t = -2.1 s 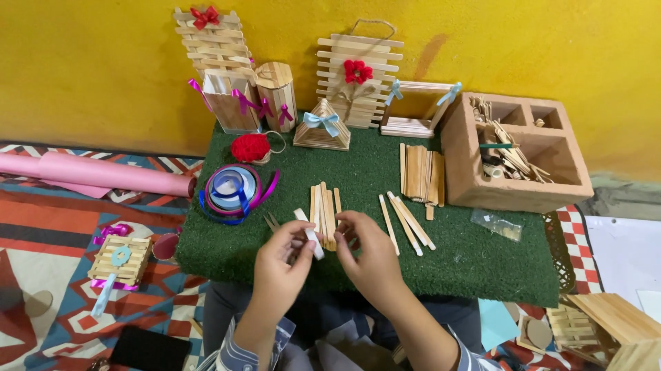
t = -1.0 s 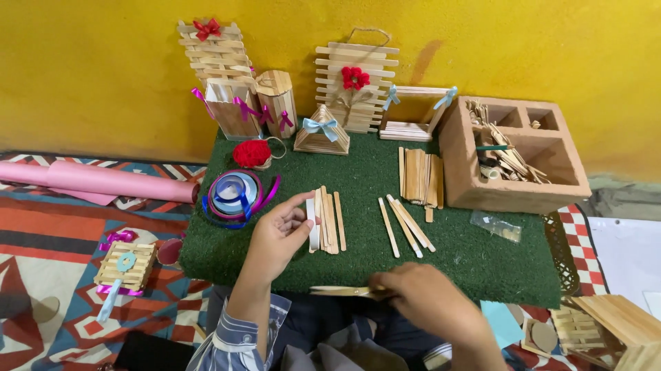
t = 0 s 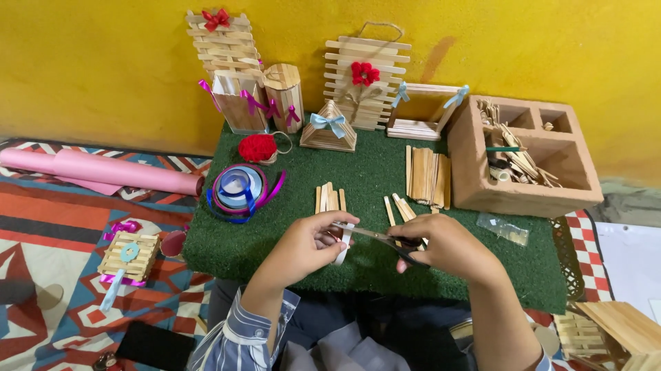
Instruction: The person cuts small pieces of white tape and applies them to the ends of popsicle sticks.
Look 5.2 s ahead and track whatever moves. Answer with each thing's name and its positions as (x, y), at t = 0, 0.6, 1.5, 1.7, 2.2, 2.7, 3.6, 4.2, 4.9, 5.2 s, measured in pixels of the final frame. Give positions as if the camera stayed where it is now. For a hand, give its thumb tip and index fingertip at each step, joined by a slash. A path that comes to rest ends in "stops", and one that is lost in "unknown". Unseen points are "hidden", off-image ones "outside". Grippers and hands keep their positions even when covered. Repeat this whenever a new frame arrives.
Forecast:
white tape roll: (344, 243) (338, 247) (307, 225) (320, 229) (328, 239) (299, 220) (337, 226) (327, 231) (326, 231) (339, 227)
black-handled scissors: (380, 237) (378, 239) (301, 264) (300, 262) (296, 254) stops
wooden popsicle stick: (344, 214) (344, 214) (344, 214) (344, 214) (344, 214) (342, 224) (328, 238) (324, 242) (321, 244) (332, 237)
left hand: (344, 247)/(356, 219) (337, 252)/(352, 226) (303, 242)/(294, 209) (316, 245)/(312, 213) (340, 256)/(344, 217) (295, 230)/(289, 206) (344, 243)/(348, 235) (343, 243)/(346, 234) (340, 243)/(345, 235) (354, 246)/(358, 236)
right hand: (390, 276)/(383, 233) (390, 266)/(382, 230) (314, 282)/(317, 268) (343, 225)/(335, 219) (341, 225)/(344, 222) (342, 246)/(348, 226) (372, 248)/(378, 235) (362, 249)/(364, 248) (362, 246)/(383, 246) (365, 253)/(366, 244)

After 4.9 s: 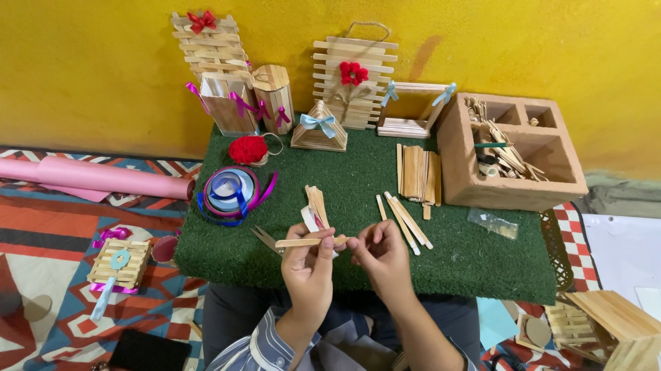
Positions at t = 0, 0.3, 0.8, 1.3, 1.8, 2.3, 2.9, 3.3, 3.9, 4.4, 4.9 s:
white tape roll: (317, 229) (330, 224) (332, 228) (339, 227) (285, 226) (298, 227) (303, 233) (334, 227) (344, 230) (341, 228) (274, 222)
black-handled scissors: (283, 254) (283, 254) (283, 254) (283, 254) (292, 261) (298, 268) (391, 249) (379, 226) (380, 226) (382, 231) (349, 219)
wooden popsicle stick: (312, 242) (323, 235) (357, 228) stops
left hand: (332, 240)/(336, 233) (346, 243)/(350, 233) (339, 246)/(329, 209) (348, 264)/(351, 223) (287, 234)/(284, 215) (302, 237)/(295, 204) (304, 236)/(301, 214) (334, 227)/(337, 205) (348, 233)/(351, 210) (343, 237)/(350, 218) (277, 233)/(258, 204)
right hand: (353, 243)/(374, 242) (357, 250)/(358, 241) (374, 251)/(375, 250) (356, 244)/(353, 231) (314, 266)/(312, 256) (302, 280)/(303, 263) (421, 280)/(396, 244) (375, 266)/(376, 228) (383, 262)/(383, 227) (381, 262)/(389, 237) (353, 243)/(363, 223)

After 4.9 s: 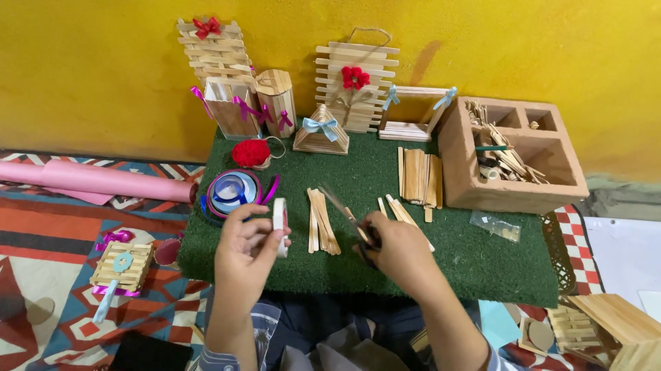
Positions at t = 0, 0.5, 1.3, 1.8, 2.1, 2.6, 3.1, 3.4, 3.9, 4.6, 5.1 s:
white tape roll: (280, 227) (291, 229) (319, 234) (315, 235) (329, 238) (338, 257) (342, 253) (347, 251) (328, 235) (335, 239) (292, 235)
black-handled scissors: (353, 224) (304, 258) (291, 251) (291, 251) (291, 251) (291, 251) (291, 251) (291, 251) (291, 251) (291, 251) (304, 267)
wooden popsicle stick: (359, 232) (359, 232) (360, 231) (348, 240) (332, 269) (338, 269) (340, 269) (343, 266) (386, 236) (394, 231) (394, 231)
left hand: (283, 237)/(265, 209) (291, 242)/(276, 211) (314, 244)/(308, 209) (336, 244)/(335, 232) (340, 251)/(334, 261) (349, 273)/(350, 278) (349, 279)/(348, 280) (353, 268)/(355, 272) (332, 252)/(332, 221) (347, 265)/(348, 235) (297, 245)/(292, 224)
right hand: (357, 248)/(367, 228) (321, 269)/(313, 259) (363, 238)/(372, 228) (351, 250)/(367, 242) (356, 255)/(357, 253) (358, 266)/(357, 263) (361, 264)/(368, 261) (374, 240)/(369, 238) (390, 254)/(393, 242) (355, 262)/(352, 243) (312, 283)/(311, 266)

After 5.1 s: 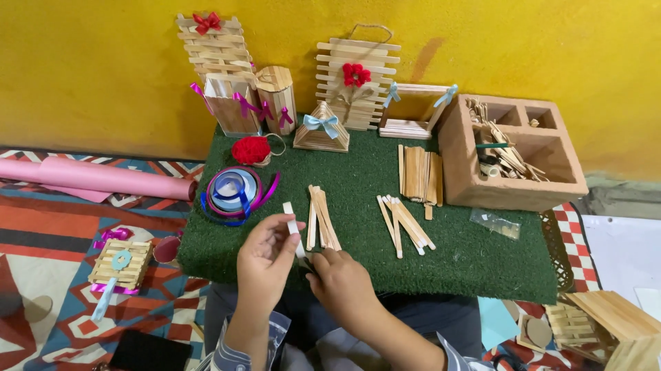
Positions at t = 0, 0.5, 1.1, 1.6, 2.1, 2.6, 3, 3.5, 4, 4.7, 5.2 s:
white tape roll: (293, 229) (305, 234) (341, 255) (346, 260) (348, 260) (344, 262) (292, 234) (294, 233) (318, 248) (266, 223) (279, 229)
black-handled scissors: (305, 262) (358, 273) (377, 252) (381, 257) (381, 257) (382, 260) (373, 215) (299, 269) (287, 260) stops
left hand: (298, 239)/(293, 218) (308, 242)/(305, 218) (342, 268)/(349, 242) (346, 273)/(355, 249) (347, 274)/(358, 251) (346, 274)/(357, 250) (296, 251)/(292, 218) (293, 247)/(286, 217) (321, 257)/(321, 223) (284, 233)/(277, 208) (299, 234)/(298, 214)
right hand: (313, 278)/(312, 261) (395, 283)/(373, 269) (392, 294)/(382, 251) (400, 292)/(388, 253) (400, 297)/(388, 254) (401, 291)/(388, 254) (392, 248)/(383, 218) (309, 290)/(304, 266) (323, 232)/(324, 223) (327, 233)/(339, 229) (336, 240)/(346, 231)

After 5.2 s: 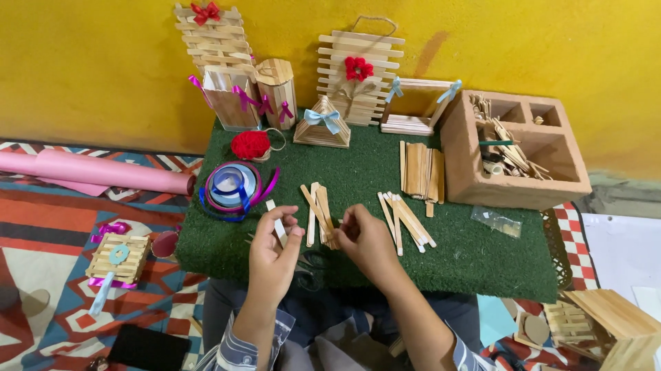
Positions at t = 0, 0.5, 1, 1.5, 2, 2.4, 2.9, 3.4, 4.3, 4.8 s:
white tape roll: (278, 225) (277, 223) (320, 230) (332, 236) (331, 236) (324, 231) (299, 219) (270, 216) (317, 227) (333, 241)
black-handled scissors: (292, 262) (292, 262) (292, 262) (292, 262) (292, 262) (292, 262) (292, 262) (295, 264) (370, 251) (360, 253)
wooden popsicle stick: (317, 212) (316, 209) (334, 240) (343, 250) (344, 248) (341, 245) (356, 223) stops
left hand: (298, 230)/(298, 209) (296, 227)/(295, 207) (337, 233)/(345, 218) (350, 249)/(355, 238) (347, 252)/(355, 240) (345, 242)/(352, 222) (306, 236)/(297, 194) (289, 235)/(294, 223) (321, 247)/(326, 229) (334, 261)/(343, 244)
right hand: (336, 236)/(346, 227) (330, 234)/(341, 226) (359, 234)/(363, 231) (363, 228)/(364, 225) (358, 229)/(371, 215) (350, 249)/(353, 233) (366, 248)/(369, 244) (304, 283)/(303, 256) (382, 290)/(381, 249) (384, 284)/(372, 251)

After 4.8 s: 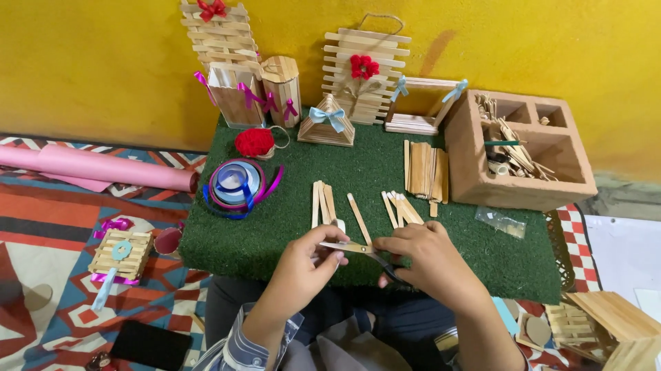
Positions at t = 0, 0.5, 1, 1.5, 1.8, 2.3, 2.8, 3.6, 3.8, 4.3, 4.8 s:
white tape roll: (337, 239) (333, 234) (273, 219) (238, 212) (296, 226) (341, 238) (306, 228) (328, 230) (327, 230) (328, 231) (313, 220)
black-handled scissors: (367, 250) (368, 249) (319, 244) (302, 248) (305, 240) stops
wooden popsicle stick: (360, 221) (360, 221) (360, 221) (360, 221) (360, 221) (360, 221) (358, 218) (329, 238) (329, 239) (332, 242) (406, 213)
left hand: (338, 260)/(347, 242) (336, 257)/(344, 244) (277, 233)/(268, 210) (253, 226)/(230, 205) (301, 242)/(294, 213) (340, 260)/(315, 199) (334, 248)/(331, 224) (333, 239)/(333, 232) (336, 240)/(334, 234) (337, 243)/(335, 234) (328, 243)/(324, 214)
right hand: (388, 282)/(376, 250) (397, 270)/(376, 246) (339, 271)/(343, 244) (320, 271)/(322, 255) (330, 240)/(319, 220) (354, 232)/(355, 227) (375, 235)/(383, 225) (366, 248)/(369, 248) (366, 248)/(370, 246) (368, 242)/(382, 225) (425, 231)/(433, 237)

